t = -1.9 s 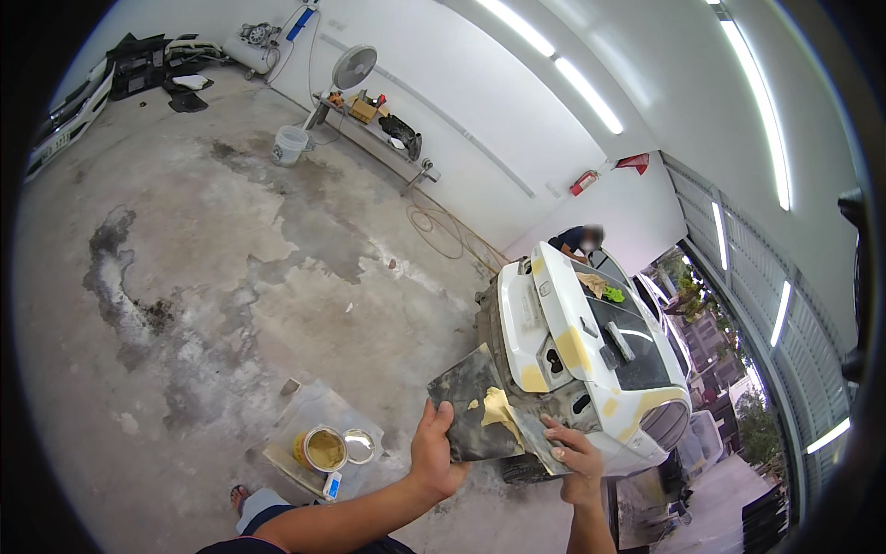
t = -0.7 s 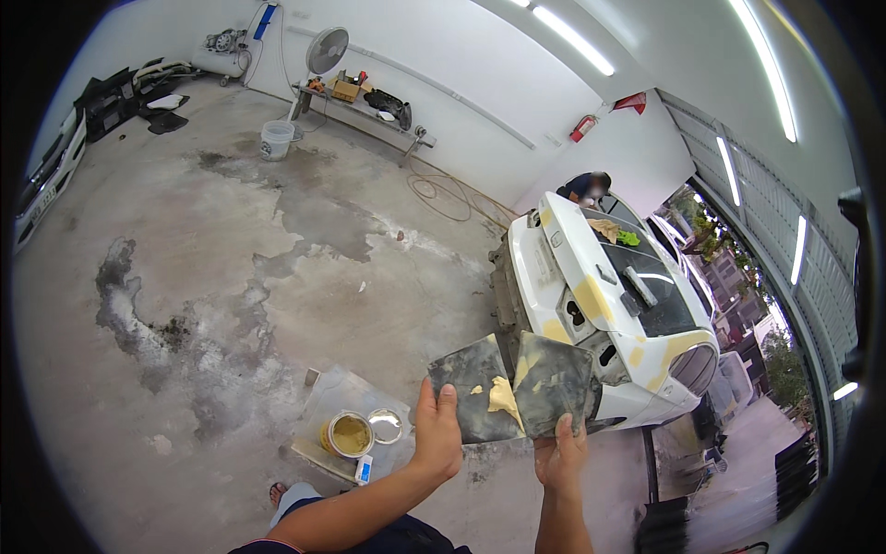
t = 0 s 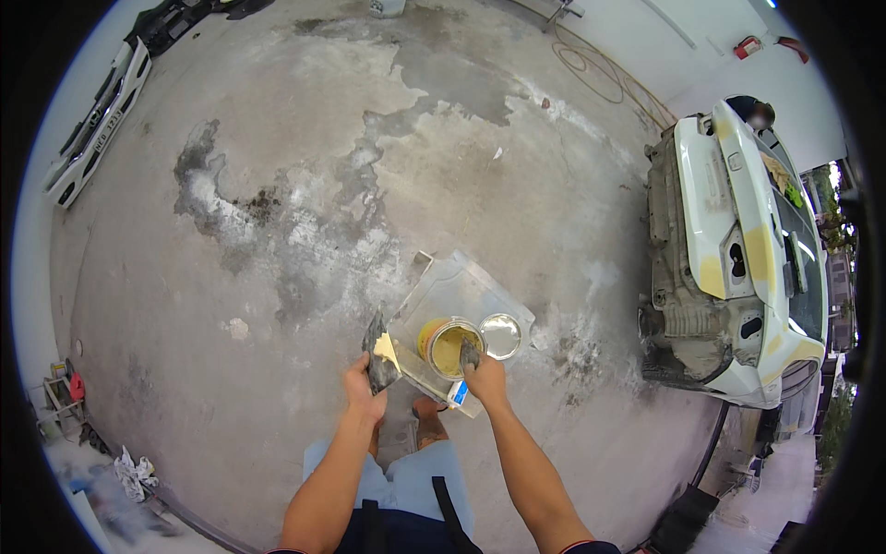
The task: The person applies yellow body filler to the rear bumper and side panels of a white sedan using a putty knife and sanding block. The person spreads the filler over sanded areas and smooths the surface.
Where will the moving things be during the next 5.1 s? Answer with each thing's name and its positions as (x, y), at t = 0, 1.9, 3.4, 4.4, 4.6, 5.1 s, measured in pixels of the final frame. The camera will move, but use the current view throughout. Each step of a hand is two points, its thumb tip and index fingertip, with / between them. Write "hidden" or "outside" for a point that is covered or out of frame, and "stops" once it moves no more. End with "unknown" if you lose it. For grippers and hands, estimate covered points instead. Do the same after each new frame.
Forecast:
dark metal filler spreader plate: (381, 353) (456, 360) (744, 437) (796, 451) (789, 447) (740, 428)
dark metal filler spreader plate: (469, 355) (533, 389) (759, 513) hidden hidden (770, 502)
left hand: (367, 350)/(383, 340) (431, 347)/(429, 335) (728, 437)/(738, 417) (778, 445)/(786, 397) (773, 433)/(780, 388) (722, 421)/(722, 383)
right hand: (470, 367)/(475, 361) (539, 403)/(537, 382) (746, 533)/(755, 531) unknown

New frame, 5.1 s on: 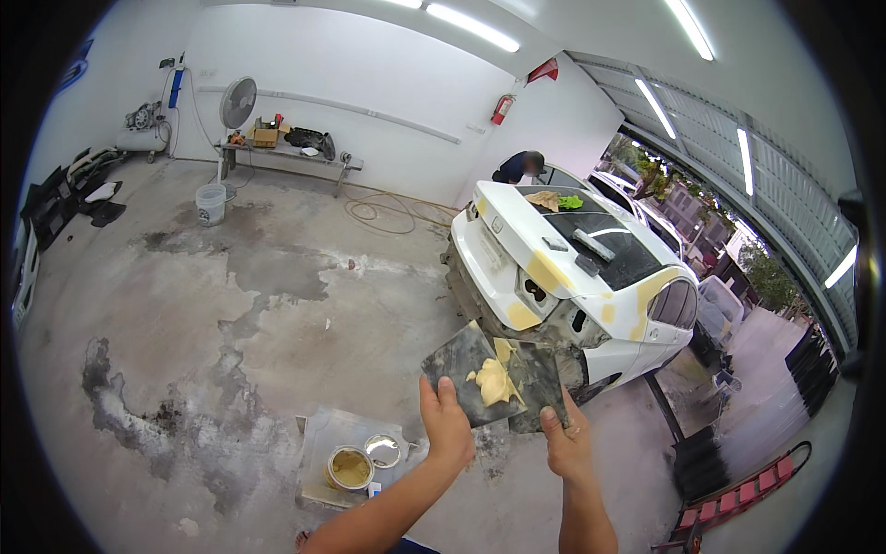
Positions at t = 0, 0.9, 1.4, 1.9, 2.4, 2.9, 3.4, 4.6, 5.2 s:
dark metal filler spreader plate: (472, 375) (458, 350) (314, 385) (318, 468) (319, 468) (308, 472) (391, 428) (502, 390) (435, 410)
dark metal filler spreader plate: (536, 386) (549, 390) (429, 443) (349, 478) (337, 478) (372, 474) (421, 421) (542, 404) (552, 410)
left hand: (442, 378)/(440, 365) (437, 357)/(438, 343) (292, 392)/(292, 380) (305, 465)/(317, 462) (310, 466)/(322, 462) (293, 468)/(295, 465) (367, 421)/(377, 409) (468, 390)/(470, 369) (407, 406)/(412, 389)
right hand: (543, 409)/(545, 381) (560, 407)/(556, 388) (437, 448)/(436, 439) (351, 470)/(354, 471) (345, 470)/(342, 471) (376, 471)/(377, 469) (455, 434)/(436, 421) (572, 434)/(540, 395) (562, 437)/(562, 401)

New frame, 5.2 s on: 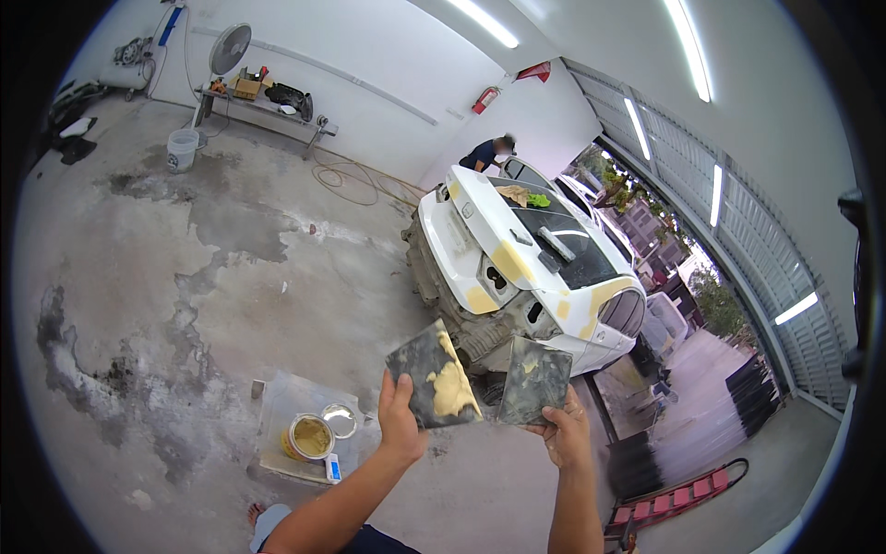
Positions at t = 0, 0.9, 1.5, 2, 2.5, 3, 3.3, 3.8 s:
dark metal filler spreader plate: (433, 377) (454, 414) (471, 366) (483, 372) (493, 343) (516, 330) (550, 302) (442, 328)
dark metal filler spreader plate: (536, 384) (479, 412) (518, 385) (510, 385) (497, 401) (560, 337) (530, 334) (483, 357)
left hand: (408, 372)/(411, 355) (427, 404)/(436, 398) (453, 359)/(451, 347) (466, 355)/(462, 344) (480, 336)/(470, 321) (511, 318)/(510, 297) (535, 310)/(548, 290) (426, 319)/(418, 298)
right hand: (545, 409)/(544, 377) (490, 418)/(480, 397) (514, 402)/(518, 385) (514, 402)/(516, 384) (504, 419)/(504, 408) (565, 369)/(560, 345) (521, 364)/(522, 342) (488, 370)/(490, 345)

